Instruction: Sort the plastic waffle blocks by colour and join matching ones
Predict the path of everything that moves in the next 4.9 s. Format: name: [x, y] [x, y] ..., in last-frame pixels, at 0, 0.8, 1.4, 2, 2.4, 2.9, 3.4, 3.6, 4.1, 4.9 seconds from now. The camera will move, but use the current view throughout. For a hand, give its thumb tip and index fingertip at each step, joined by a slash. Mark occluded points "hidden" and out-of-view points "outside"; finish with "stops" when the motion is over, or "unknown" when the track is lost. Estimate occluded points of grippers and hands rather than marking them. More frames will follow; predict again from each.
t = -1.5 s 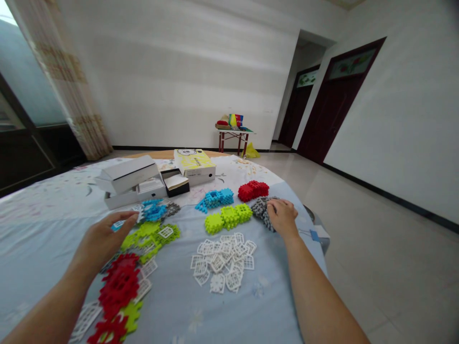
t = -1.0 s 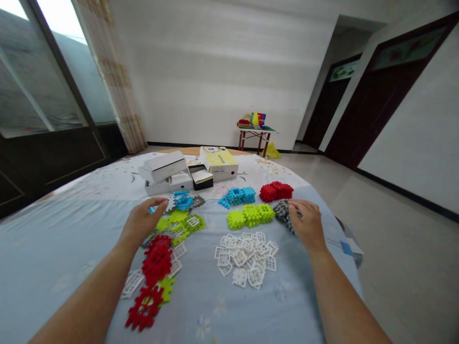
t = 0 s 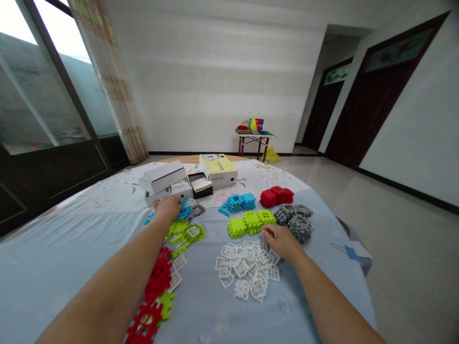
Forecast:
blue waffle block: hidden [182, 212] [184, 214] [187, 214] [236, 197] [242, 199] [236, 200] stops
left hand: [181, 206]/[182, 204] [186, 218]/[181, 212] [188, 223]/[181, 216] [188, 226]/[183, 213] [239, 203]/[231, 195] [249, 193]/[237, 187] [186, 202]/[183, 200] [186, 207]/[182, 206] [192, 211]/[188, 214] [186, 229]/[183, 217]

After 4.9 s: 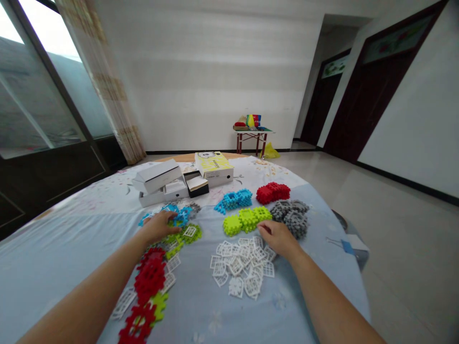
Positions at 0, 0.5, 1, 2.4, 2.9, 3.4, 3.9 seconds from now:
blue waffle block: [179, 219] [219, 197] [229, 197] stops
white plastic window insert: [190, 231] [190, 231] [190, 231] [190, 231] [190, 231] [185, 232] [189, 246]
green open-centre waffle block: [193, 234] [193, 234] hidden hidden hidden hidden [179, 233]
left hand: [180, 229]/[178, 217] [222, 204]/[216, 194] [233, 195]/[225, 186] [189, 237]/[193, 230] [187, 244]/[192, 226] [182, 237]/[191, 219] [184, 236]/[187, 233]

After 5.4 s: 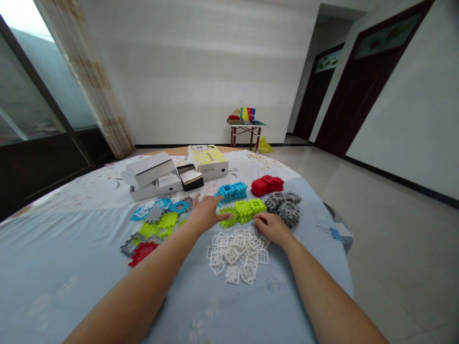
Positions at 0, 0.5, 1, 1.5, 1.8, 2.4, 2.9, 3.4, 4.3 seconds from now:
white plastic window insert: [184, 238] [184, 238] [181, 237] [215, 242] [215, 242] hidden hidden hidden hidden
solid green waffle block: [188, 226] [188, 226] [188, 226] [188, 226] [188, 226] [189, 226] [196, 235] [195, 235] [229, 213]
left hand: [231, 215]/[223, 198] [188, 235]/[186, 228] [186, 237]/[183, 234] [211, 233]/[212, 226] [187, 222]/[187, 217] [185, 236]/[187, 232] [191, 228]/[191, 233] [194, 246]/[193, 227] [229, 217]/[226, 202]

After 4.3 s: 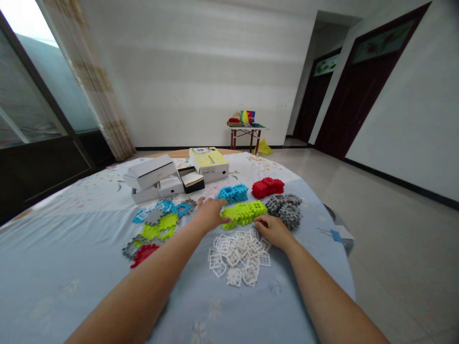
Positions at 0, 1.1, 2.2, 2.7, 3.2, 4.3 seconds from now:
solid grey waffle block: [153, 216] [150, 218] [156, 217] [176, 198] [288, 203] [292, 209]
left hand: [230, 219]/[227, 204] [155, 225]/[152, 215] [163, 218]/[157, 214] [182, 208]/[175, 192] [284, 213]/[286, 195] [142, 229]/[141, 223]

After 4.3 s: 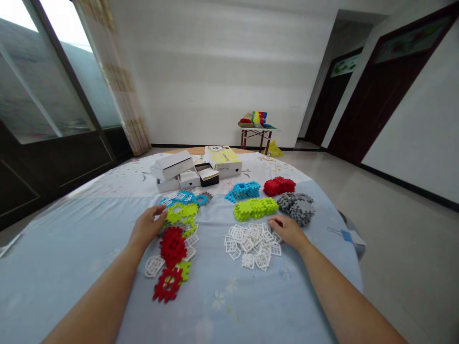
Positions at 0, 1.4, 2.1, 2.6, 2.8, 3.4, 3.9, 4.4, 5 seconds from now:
red waffle block: [173, 236] [174, 230] [211, 221] [257, 184] [272, 183] [267, 187] stops
red four-hole waffle block: [168, 284] [168, 284] [168, 284] [168, 284] [168, 284] [168, 284] [161, 300] [186, 235] [195, 236]
stacked red waffle blocks: [173, 250] [173, 250] [173, 250] [173, 250] [173, 250] [173, 250] [166, 253] [190, 218] [194, 218]
left hand: [168, 212]/[166, 208] [177, 221]/[174, 222] [206, 225]/[204, 222] [181, 207]/[180, 204] [163, 206]/[164, 204] [157, 210]/[158, 210] stops
right hand: [271, 222]/[267, 223] [271, 223]/[267, 223] [218, 225]/[217, 212] [256, 190]/[257, 179] [271, 182]/[275, 176] [246, 189]/[246, 184] [161, 330]/[154, 297] [184, 254]/[181, 238] [155, 273]/[157, 268]

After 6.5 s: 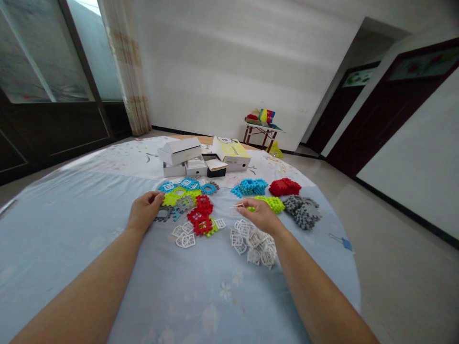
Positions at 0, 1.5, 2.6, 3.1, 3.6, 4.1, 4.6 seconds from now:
red four-hole waffle block: [202, 226] [202, 226] [203, 227] [282, 182] [299, 178] [292, 183] [292, 183]
white square window insert: [219, 224] [239, 213] hidden hidden hidden hidden hidden
right hand: [239, 210]/[236, 208] [239, 212]/[234, 212] [211, 233]/[206, 220] [284, 183]/[284, 177] [302, 178]/[304, 177] [299, 173]/[297, 174] [227, 203]/[225, 200]

